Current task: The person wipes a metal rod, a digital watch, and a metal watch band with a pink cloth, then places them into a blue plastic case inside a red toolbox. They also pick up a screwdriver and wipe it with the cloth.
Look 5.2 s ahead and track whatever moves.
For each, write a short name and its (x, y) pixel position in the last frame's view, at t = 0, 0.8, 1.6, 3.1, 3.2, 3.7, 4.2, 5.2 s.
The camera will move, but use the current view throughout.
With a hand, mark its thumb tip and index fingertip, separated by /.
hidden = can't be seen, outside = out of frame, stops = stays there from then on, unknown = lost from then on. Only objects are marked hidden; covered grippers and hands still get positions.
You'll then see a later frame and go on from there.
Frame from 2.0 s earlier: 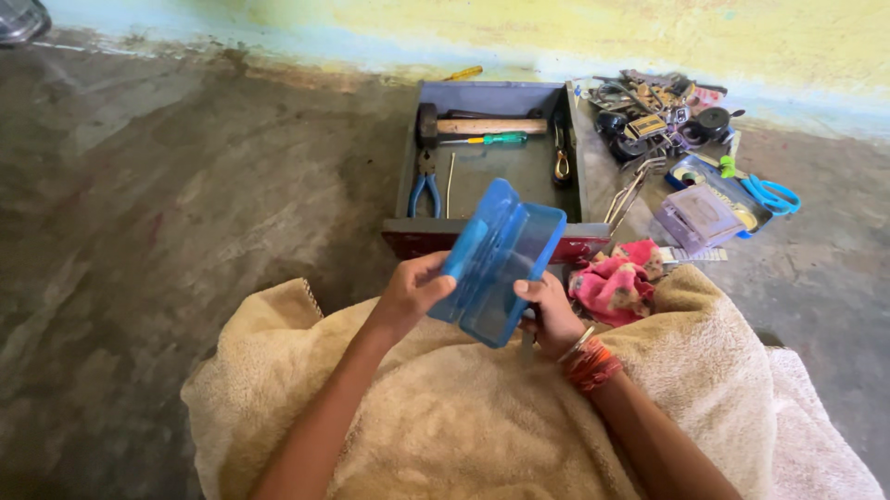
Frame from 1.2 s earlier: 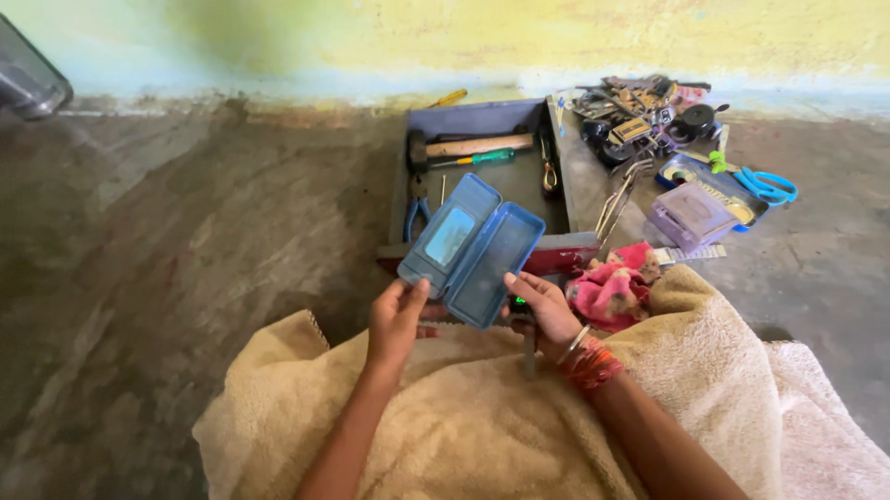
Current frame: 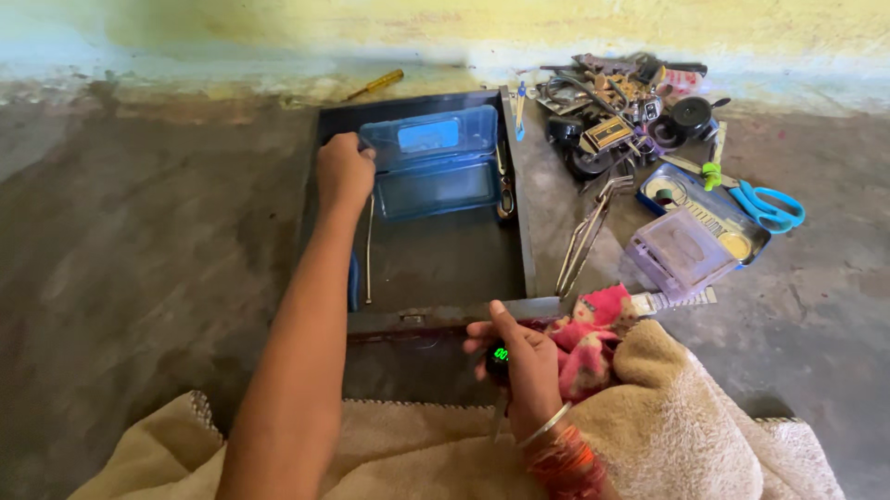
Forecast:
blue translucent plastic case: (431, 161) (428, 175) stops
digital watch with grey strap: (499, 358) (494, 360) (492, 357) (490, 356) (490, 358) (473, 354) (387, 398) (358, 373)
pink patterned cloth: (588, 340) (588, 340) (588, 340) (588, 340) (588, 340) (588, 340) (599, 320) (464, 364)
left hand: (371, 150)/(365, 149) (373, 163)/(368, 147) (381, 182)/(361, 160) (405, 213)/(396, 159) (402, 206)/(397, 172) (465, 364)/(451, 329) (388, 411)/(381, 386) (365, 390)/(344, 357)
right hand: (500, 308)/(475, 333) (495, 307)/(473, 340) (493, 307)/(471, 339) (492, 306)/(472, 336) (494, 306)/(472, 336) (500, 341)/(462, 309) (508, 365)/(505, 353) (438, 411)/(424, 383)

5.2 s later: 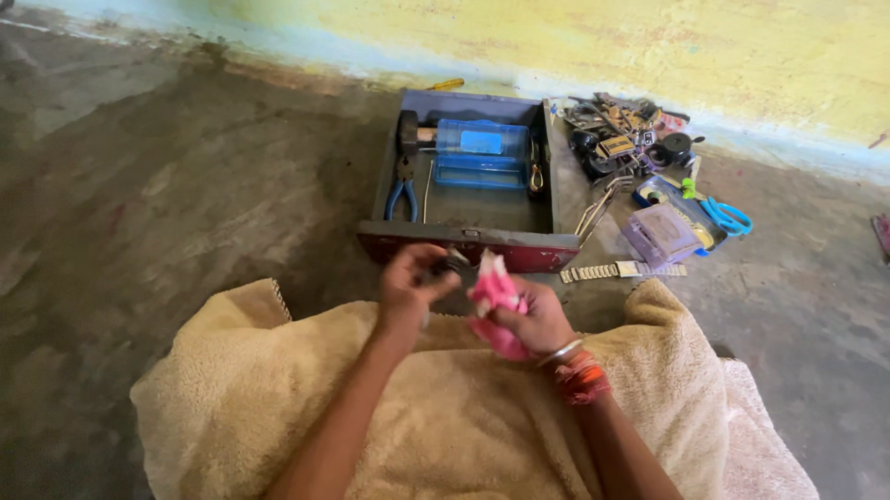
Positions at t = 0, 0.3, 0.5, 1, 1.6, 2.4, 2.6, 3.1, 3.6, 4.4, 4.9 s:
digital watch with grey strap: (448, 265) (441, 287) (458, 322) (474, 328) (505, 316) (501, 311) (476, 285) (461, 290) (406, 283) (410, 279) (397, 303)
pink patterned cloth: (496, 303) (508, 287) (460, 280) (482, 269) (520, 287) (529, 274) (502, 272) (458, 306) (435, 305) (428, 318) (460, 298)
left hand: (451, 279)/(438, 253) (448, 278)/(448, 267) (473, 300)/(478, 281) (467, 284)/(488, 263) (506, 325)/(519, 303) (476, 280)/(516, 281) (441, 268)/(474, 266) (448, 275)/(451, 259) (376, 245)/(371, 246) (409, 259)/(415, 268) (365, 252)/(392, 249)
right hand: (494, 312)/(483, 292) (521, 276)/(504, 252) (483, 294)/(479, 263) (504, 284)/(501, 248) (528, 257)/(503, 262) (543, 248)/(533, 249) (514, 268)/(517, 250) (454, 304)/(471, 273) (456, 339)/(445, 313) (434, 333)/(417, 303) (467, 316)/(468, 275)

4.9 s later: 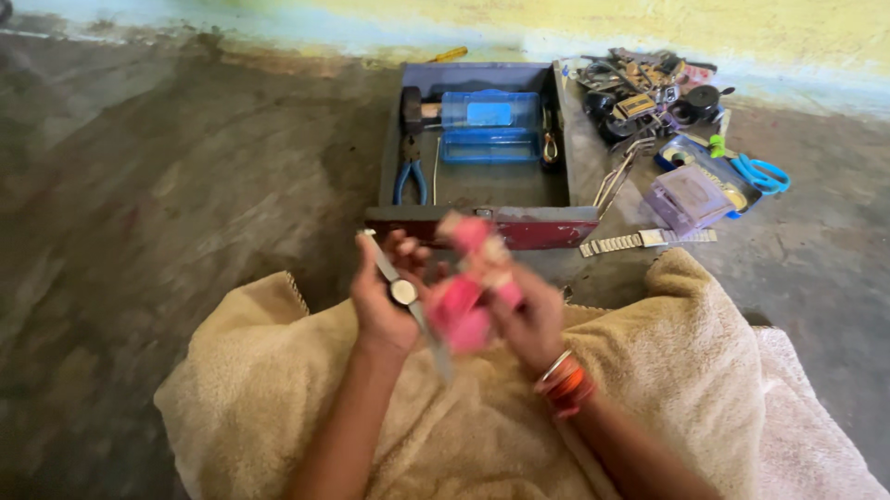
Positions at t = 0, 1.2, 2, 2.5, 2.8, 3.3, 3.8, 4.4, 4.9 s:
digital watch with grey strap: (403, 292) (472, 289) (498, 320) (471, 321) (465, 283) (485, 319) (511, 314) (489, 318) (466, 310)
pink patterned cloth: (469, 285) (550, 258) (536, 270) (504, 257) (569, 248) (513, 263) (556, 257) (500, 260) (454, 273)
left hand: (367, 240)/(396, 236) (494, 287)/(494, 267) (531, 315)/(528, 302) (498, 289)/(510, 314) (475, 266)/(491, 262) (512, 300)/(520, 299) (527, 318)/(534, 292) (505, 306)/(517, 311) (438, 265)/(474, 251)
right hand: (477, 303)/(476, 260) (540, 256)/(538, 241) (564, 237)/(541, 246) (507, 262)/(493, 277) (576, 223)/(550, 235) (522, 252)/(512, 264) (587, 233)/(559, 252) (528, 246)/(513, 262) (456, 299)/(452, 264)

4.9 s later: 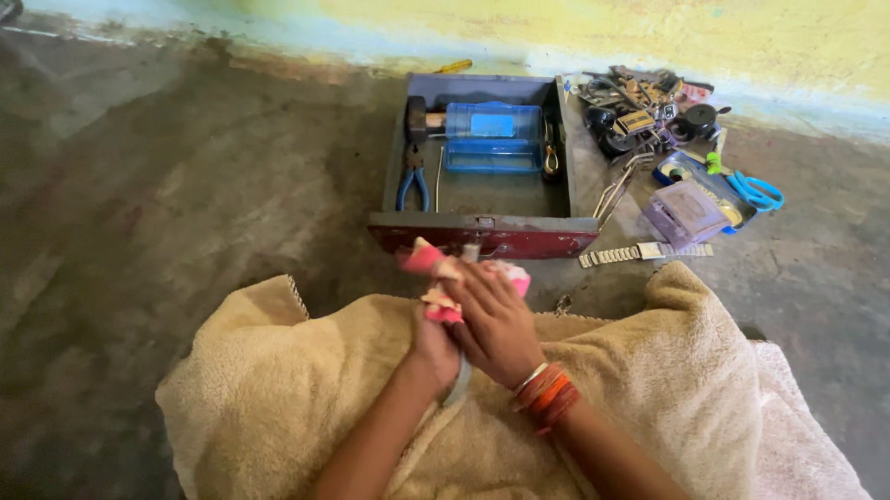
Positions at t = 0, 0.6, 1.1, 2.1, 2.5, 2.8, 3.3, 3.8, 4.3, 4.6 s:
digital watch with grey strap: (463, 317) (407, 284) (400, 276) (494, 122) (478, 128) (495, 134) (500, 120) (505, 111) (497, 152) (502, 151)
pink patterned cloth: (452, 281) (413, 323) (481, 330) (500, 311) stops
left hand: (436, 272)/(472, 258) (380, 258)/(416, 237) (372, 243)/(382, 238) (464, 100)/(467, 96) (449, 133)/(442, 110) (486, 154)/(492, 123) (488, 123)/(485, 114) (480, 127)/(482, 132) (452, 145)/(451, 146) (456, 144)/(450, 138)
right hand: (454, 306)/(450, 271) (421, 356)/(412, 302) (480, 324)/(479, 285) (511, 135)/(508, 139) (512, 103)/(508, 104) (526, 80)/(510, 82) (519, 115)/(512, 92) (510, 110)/(510, 107) (506, 149)/(507, 156) (515, 133)/(521, 130)

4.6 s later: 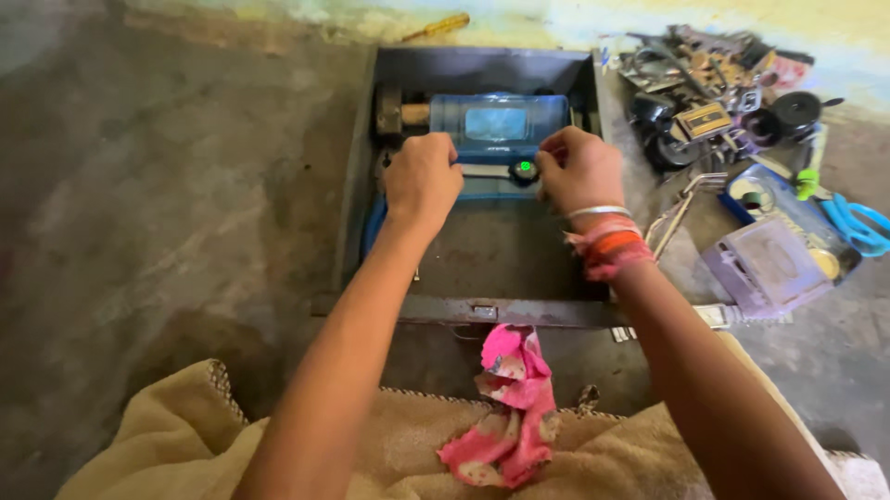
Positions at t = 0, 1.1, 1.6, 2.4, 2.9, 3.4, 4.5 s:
digital watch with grey strap: (523, 171) (539, 161) stops
pink patterned cloth: (508, 410) (508, 410) (519, 410) (557, 389) (585, 377) (596, 406) (437, 427)
silver metal-band watch: (712, 317) (761, 409) (445, 468) (524, 476) (525, 492) (462, 462) hidden
left hand: (459, 163)/(451, 154) outside/(589, 425) (448, 471)/(472, 440) (498, 448)/(520, 448) (508, 472)/(534, 473) (450, 420)/(478, 372) (384, 434)/(469, 373)
right hand: (542, 150)/(550, 145) (745, 419)/(712, 412) (520, 444)/(531, 396) (565, 367)/(546, 378) (602, 385)/(573, 360) (687, 410)/(603, 355) (418, 489)/(443, 417)

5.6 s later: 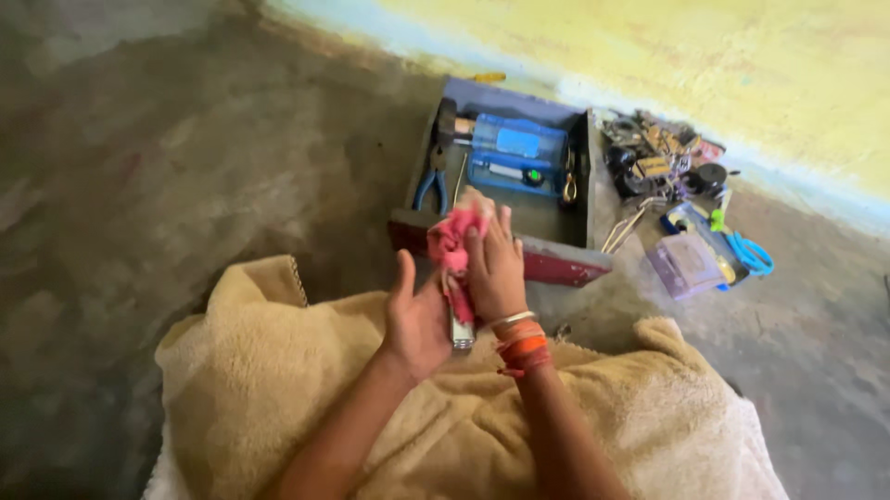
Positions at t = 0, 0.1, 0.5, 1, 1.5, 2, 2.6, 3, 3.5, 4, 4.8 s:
pink patterned cloth: (456, 250) (430, 259) (451, 231) (440, 243) (462, 241) (439, 230) (433, 283) (423, 280) (443, 270) (475, 256) (386, 336)
silver metal-band watch: (462, 322) (447, 343) (461, 339) (452, 327) (466, 332) (480, 315) (458, 236) hidden hidden hidden (401, 273)
left hand: (397, 253)/(469, 244) (379, 248)/(453, 234) (393, 246)/(462, 227) (386, 249)/(450, 239) (416, 262)/(491, 259) (402, 253)/(478, 244) (431, 260)/(470, 248) (410, 244)/(461, 231) (410, 264)/(449, 263) (452, 270)/(467, 266) (376, 261)/(406, 241)
right hand: (444, 273)/(461, 224) (449, 272)/(456, 217) (458, 255)/(453, 222) (450, 247)/(461, 211) (475, 248)/(484, 233) (464, 247)/(459, 210) (443, 288)/(464, 240) (428, 252)/(432, 204) (474, 237)/(483, 202) (480, 223)/(495, 199) (398, 306)/(402, 286)

